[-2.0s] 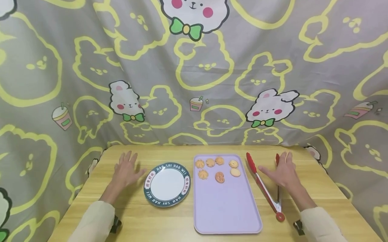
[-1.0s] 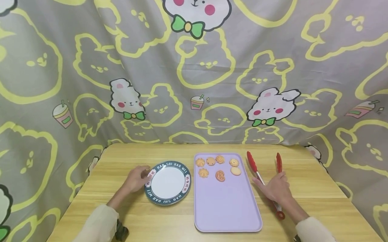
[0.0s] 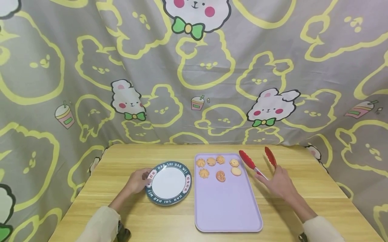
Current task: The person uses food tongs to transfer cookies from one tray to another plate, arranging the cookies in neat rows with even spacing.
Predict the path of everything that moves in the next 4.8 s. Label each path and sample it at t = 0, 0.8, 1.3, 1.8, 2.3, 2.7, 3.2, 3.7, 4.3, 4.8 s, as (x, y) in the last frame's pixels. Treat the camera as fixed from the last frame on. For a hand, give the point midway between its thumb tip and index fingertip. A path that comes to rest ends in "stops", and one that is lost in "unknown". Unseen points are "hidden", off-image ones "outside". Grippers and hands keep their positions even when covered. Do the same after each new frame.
red-tipped metal tongs: (268, 177) (255, 180) (249, 184) (246, 185) (243, 181) (231, 175) (207, 169) (188, 173) (185, 177) (199, 172)
brown pretzel-shaped cookie: (221, 176) (221, 176) (221, 176) (221, 176) (218, 171) (205, 164) (184, 161) (167, 166) (165, 172) (165, 173)
right hand: (268, 173) (253, 182) (246, 187) (244, 188) (241, 186) (228, 179) (204, 174) (187, 178) (183, 180) (197, 177)

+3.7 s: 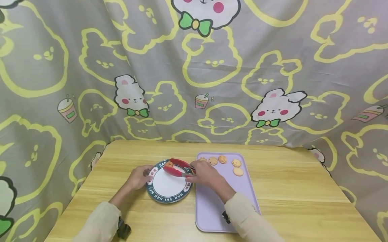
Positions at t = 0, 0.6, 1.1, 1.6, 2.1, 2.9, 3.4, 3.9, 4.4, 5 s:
red-tipped metal tongs: (190, 172) (187, 176) (202, 172) (221, 175) (228, 180) (226, 178) (218, 174) (202, 175) (196, 177) (208, 174)
golden flower-shaped cookie: (206, 172) (206, 172) (206, 172) (206, 172) (206, 172) (205, 167) (196, 162) (180, 166) (176, 170) (176, 171)
right hand: (189, 177) (185, 179) (199, 176) (219, 180) (228, 186) (226, 184) (217, 178) (201, 180) (195, 181) (207, 178)

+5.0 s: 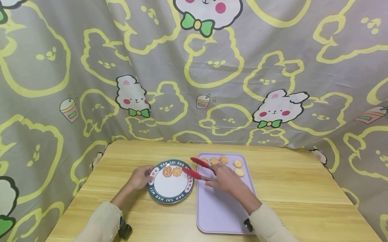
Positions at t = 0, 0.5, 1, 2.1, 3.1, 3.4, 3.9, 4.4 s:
red-tipped metal tongs: (210, 175) (222, 171) (225, 168) (225, 164) (193, 172) (186, 177) (182, 181) (190, 178)
golden flower-shaped cookie: (204, 161) (204, 161) (204, 161) (205, 159) (170, 170) (163, 176) (159, 181) (160, 181)
right hand: (208, 179) (221, 174) (224, 172) (223, 167) (192, 177) (184, 182) (180, 186) (189, 182)

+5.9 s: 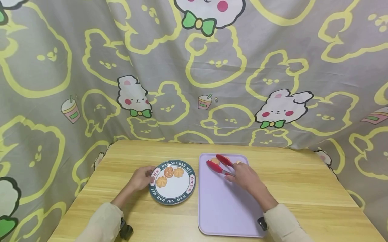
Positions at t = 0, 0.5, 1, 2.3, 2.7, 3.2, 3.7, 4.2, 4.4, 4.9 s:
red-tipped metal tongs: (232, 171) (233, 171) (228, 171) (195, 184) (194, 184) (204, 181) (227, 176) (240, 173) (242, 173) (243, 173)
round cookie with dark dots: (215, 161) (215, 161) (210, 159) (172, 180) stops
right hand: (231, 177) (230, 176) (227, 176) (193, 188) (192, 188) (203, 184) (224, 177) (238, 174) (241, 176) (244, 178)

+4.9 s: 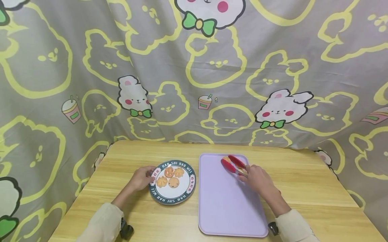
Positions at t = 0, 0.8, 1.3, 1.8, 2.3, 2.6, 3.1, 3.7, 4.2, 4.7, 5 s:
red-tipped metal tongs: (244, 173) (236, 175) (219, 178) (210, 181) (208, 182) (212, 180) (231, 181) (254, 184) (260, 187) stops
orange swirl cookie: (226, 160) (215, 162) (195, 168) (186, 176) (185, 179) stops
right hand: (244, 178) (234, 179) (217, 181) (208, 185) (207, 186) (210, 184) (229, 183) (253, 186) (260, 191) (261, 193) (261, 195)

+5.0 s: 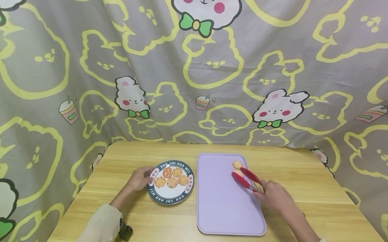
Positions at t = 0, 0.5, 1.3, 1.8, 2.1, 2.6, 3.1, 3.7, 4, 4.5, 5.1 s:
red-tipped metal tongs: (258, 188) (258, 189) (245, 185) (223, 182) (207, 185) (192, 193) (189, 196) (204, 190) (221, 184) (244, 178) (251, 177)
plain pale round cookie: (238, 173) (238, 173) (223, 170) (199, 170) (184, 176) (167, 187) (164, 191) stops
right hand: (259, 194) (259, 194) (244, 189) (220, 186) (206, 189) (189, 197) (186, 199) (202, 194) (219, 187) (242, 180) (250, 180)

